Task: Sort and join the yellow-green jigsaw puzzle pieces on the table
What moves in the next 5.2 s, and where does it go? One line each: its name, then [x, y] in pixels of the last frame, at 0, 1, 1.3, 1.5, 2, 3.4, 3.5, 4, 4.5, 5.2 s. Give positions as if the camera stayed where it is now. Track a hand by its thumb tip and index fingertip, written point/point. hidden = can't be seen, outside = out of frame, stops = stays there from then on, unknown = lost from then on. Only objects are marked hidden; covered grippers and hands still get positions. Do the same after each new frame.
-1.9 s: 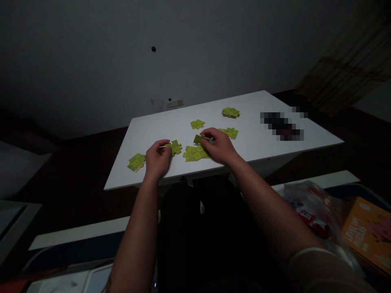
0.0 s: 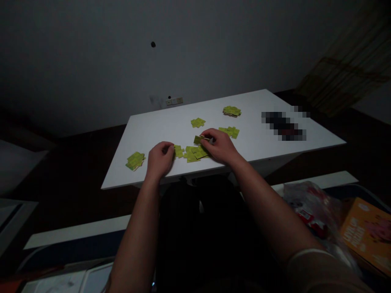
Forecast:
yellow-green jigsaw piece: [177, 151] [178, 152] [179, 152] [176, 151] [176, 151] [174, 151] [174, 150] [161, 147] [167, 148] [167, 149]
left hand: [173, 147]/[174, 147] [173, 147]/[173, 146] [173, 147]/[174, 146] [177, 150]/[176, 145] [179, 151]/[179, 144] [175, 156]/[178, 141] [176, 155]/[176, 140] [165, 146]/[159, 137] [171, 152]/[169, 138] [171, 147]/[169, 141]
right hand: [201, 141]/[200, 140] [201, 143]/[199, 142] [200, 142]/[198, 142] [200, 142]/[199, 142] [200, 141]/[198, 141] [208, 136]/[205, 131] [209, 136]/[204, 131] [208, 137]/[204, 132] [207, 138]/[203, 136] [203, 139]/[200, 136]

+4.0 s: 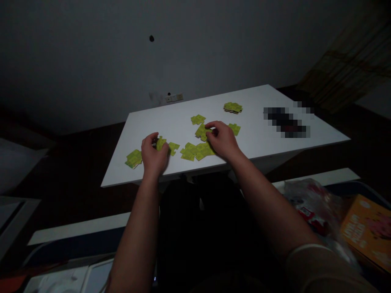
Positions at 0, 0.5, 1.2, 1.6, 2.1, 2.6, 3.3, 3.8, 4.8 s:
yellow-green jigsaw piece: [161, 144] [167, 145] [167, 146] [176, 145] [176, 145] [176, 145] [176, 145] [174, 144] [173, 146]
left hand: [165, 144]/[159, 134] [171, 149]/[169, 136] [171, 145]/[169, 138] [171, 141]/[172, 140] [171, 141]/[171, 141] [170, 142]/[171, 140] [169, 141]/[171, 140] [170, 145]/[170, 136] [175, 148]/[173, 139]
right hand: [209, 134]/[205, 129] [208, 135]/[204, 133] [204, 136]/[200, 133] [202, 138]/[198, 134] [203, 138]/[199, 134] [203, 137]/[199, 135] [203, 138]/[200, 136] [203, 138]/[200, 136] [205, 135]/[202, 133]

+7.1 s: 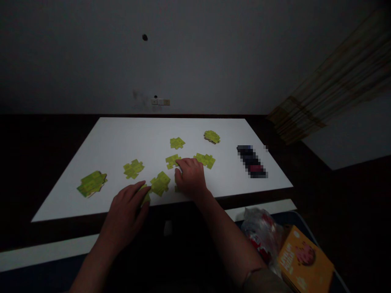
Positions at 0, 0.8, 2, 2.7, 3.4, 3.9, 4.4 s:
yellow-green jigsaw piece: [160, 183] [160, 183] [172, 181] [162, 187] stops
yellow-green jigsaw piece: hidden hidden hidden hidden hidden [185, 207] [180, 186]
yellow-green jigsaw piece: hidden hidden [187, 182] [189, 183] [200, 184] [196, 187] [196, 187]
left hand: [148, 201]/[151, 189] [150, 197]/[154, 186] [171, 185]/[172, 172] [173, 206]/[183, 196] [180, 204]/[189, 196] [178, 207]/[184, 201] [167, 197]/[168, 184]
right hand: [178, 170]/[176, 163] [178, 169]/[176, 165] [185, 188]/[184, 172] [188, 192]/[185, 174] [206, 192]/[203, 171] [187, 215]/[181, 204] [186, 199]/[183, 195]

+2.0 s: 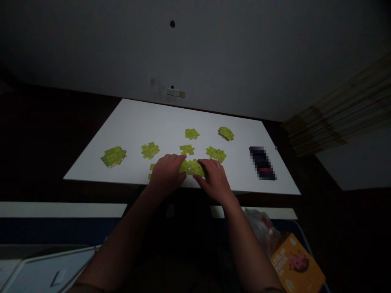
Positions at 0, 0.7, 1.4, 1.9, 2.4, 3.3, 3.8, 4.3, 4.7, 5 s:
yellow-green jigsaw piece: [183, 167] [178, 168] [178, 168] [178, 168] [178, 168] [171, 173] [171, 171] [172, 171] [174, 168] [177, 167]
yellow-green jigsaw piece: hidden hidden hidden [194, 191] [192, 171] [192, 172] [186, 175] [186, 176] [190, 174] [190, 175]
yellow-green jigsaw piece: [199, 169] [201, 171] [210, 173] stops
left hand: [182, 170]/[184, 159] [182, 189]/[193, 182] [188, 188]/[198, 183] [187, 190]/[193, 187] [177, 180]/[179, 169] [174, 180]/[175, 162] [174, 176]/[174, 165] [174, 176]/[174, 164] [166, 178]/[166, 164] [176, 178]/[177, 159]
right hand: [194, 175]/[196, 161] [197, 179]/[196, 163] [214, 182]/[214, 162] [195, 198]/[191, 187] [196, 184]/[193, 180] [198, 180]/[197, 176] [187, 186]/[185, 185] [190, 187]/[187, 180] stops

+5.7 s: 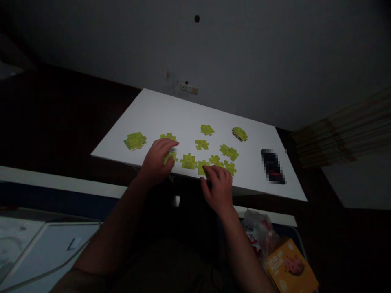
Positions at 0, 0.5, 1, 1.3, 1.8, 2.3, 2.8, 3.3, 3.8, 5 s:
yellow-green jigsaw piece: [215, 160] [215, 160] [215, 160] [215, 160] [215, 160] [219, 160] [221, 165] [221, 165] [221, 167] [221, 169]
left hand: [171, 156]/[179, 145] [166, 174]/[171, 167] [165, 174]/[170, 166] [171, 176]/[175, 164] [208, 186]/[214, 174] [223, 184]/[225, 166] [221, 190]/[227, 175] [219, 190]/[228, 177] [218, 192]/[225, 176] [218, 193]/[225, 177]
right hand: [204, 178]/[204, 167] [194, 176]/[191, 168] [207, 166]/[204, 158] [236, 168]/[231, 164] [225, 170]/[226, 164] [227, 172]/[226, 166] [230, 173]/[229, 167] [231, 173]/[231, 166] [237, 177]/[235, 163] [234, 177]/[233, 165]

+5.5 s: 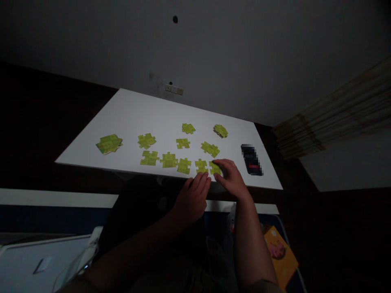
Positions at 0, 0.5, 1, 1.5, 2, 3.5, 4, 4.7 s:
left hand: [205, 198]/[210, 179] [201, 195]/[208, 179] [200, 194]/[208, 179] [200, 195]/[208, 180] [199, 196]/[208, 180] [202, 197]/[208, 180] [194, 196]/[200, 178] [184, 188]/[187, 168]

